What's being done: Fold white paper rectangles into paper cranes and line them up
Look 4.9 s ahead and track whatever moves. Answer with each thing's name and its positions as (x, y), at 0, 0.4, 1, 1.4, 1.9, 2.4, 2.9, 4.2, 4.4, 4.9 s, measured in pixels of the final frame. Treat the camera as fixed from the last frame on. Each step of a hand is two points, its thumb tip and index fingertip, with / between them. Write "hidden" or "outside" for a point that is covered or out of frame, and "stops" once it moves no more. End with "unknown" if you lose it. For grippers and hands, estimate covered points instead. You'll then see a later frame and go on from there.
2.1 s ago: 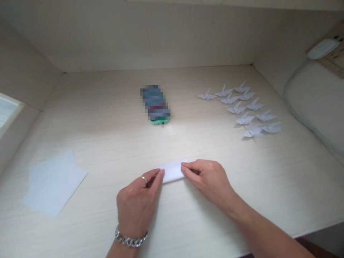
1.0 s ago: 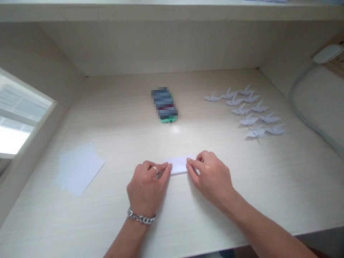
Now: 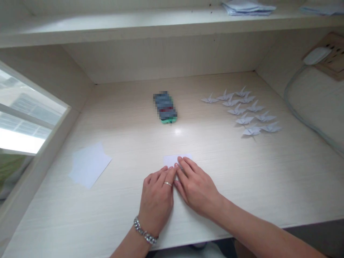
folded white paper rectangle: (176, 161) (180, 160) (178, 163) (179, 164) (189, 166) (189, 166) (189, 167) (193, 173) (191, 171) (181, 165)
left hand: (172, 182)/(178, 168) (180, 184)/(183, 170) (167, 194)/(164, 175) (172, 188)/(176, 174) (178, 173)/(177, 178) (178, 169)/(184, 166) (185, 176)/(187, 172) (185, 178)/(183, 180) (185, 178)/(183, 177) (170, 154)/(168, 159)
right hand: (176, 182)/(174, 166) (191, 182)/(191, 164) (176, 195)/(177, 173) (182, 191)/(181, 171) (201, 180)/(197, 169) (198, 176)/(193, 160) (194, 175)/(189, 165) (192, 177)/(188, 176) (192, 177)/(187, 176) (187, 160)/(188, 166)

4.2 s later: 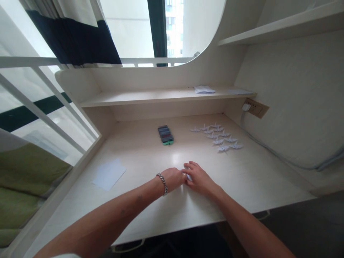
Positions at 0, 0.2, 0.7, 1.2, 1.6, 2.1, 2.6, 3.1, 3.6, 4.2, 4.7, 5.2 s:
folded white paper rectangle: (185, 175) (184, 174) (176, 166) (174, 161) (173, 160) (171, 167) (170, 169) (172, 172) (174, 170) stops
left hand: (180, 178)/(179, 181) (180, 178)/(179, 180) (170, 158)/(168, 163) (168, 158)/(166, 160) (167, 160)/(164, 161) (169, 162)/(169, 165) (167, 163)/(167, 166) (169, 167)/(169, 170) (164, 165)/(164, 168) (164, 166)/(164, 170) (163, 166)/(163, 170) (166, 165)/(166, 163)
right hand: (185, 178)/(182, 177) (185, 178)/(182, 178) (180, 161)/(182, 168) (177, 157)/(179, 163) (180, 154)/(181, 158) (177, 162)/(176, 164) (182, 164)/(180, 166) (176, 166)/(176, 169) (178, 165)/(179, 168) stops

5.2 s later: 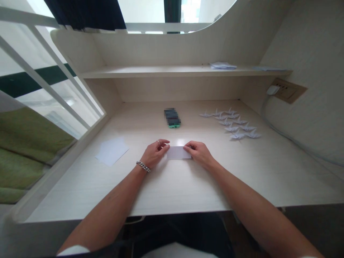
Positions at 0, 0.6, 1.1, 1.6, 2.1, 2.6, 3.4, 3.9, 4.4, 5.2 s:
folded white paper rectangle: (179, 153) (180, 150) (176, 146) (179, 142) (177, 142) (178, 142) (175, 151) stops
left hand: (169, 148)/(170, 146) (172, 148)/(169, 156) (174, 148)/(172, 151) (176, 140)/(174, 144) (175, 141)/(174, 144) (173, 141)/(174, 138) (177, 147)/(172, 150) (178, 147)/(176, 150) (177, 147)/(178, 146) (176, 146)/(177, 147)
right hand: (184, 148)/(184, 152) (187, 142)/(186, 146) (180, 144)/(181, 144) (189, 135)/(188, 136) (186, 140)/(185, 140) (187, 142)/(185, 136) (183, 143)/(182, 145) (181, 148)/(181, 147) (183, 148)/(181, 147) (186, 146)/(182, 143)

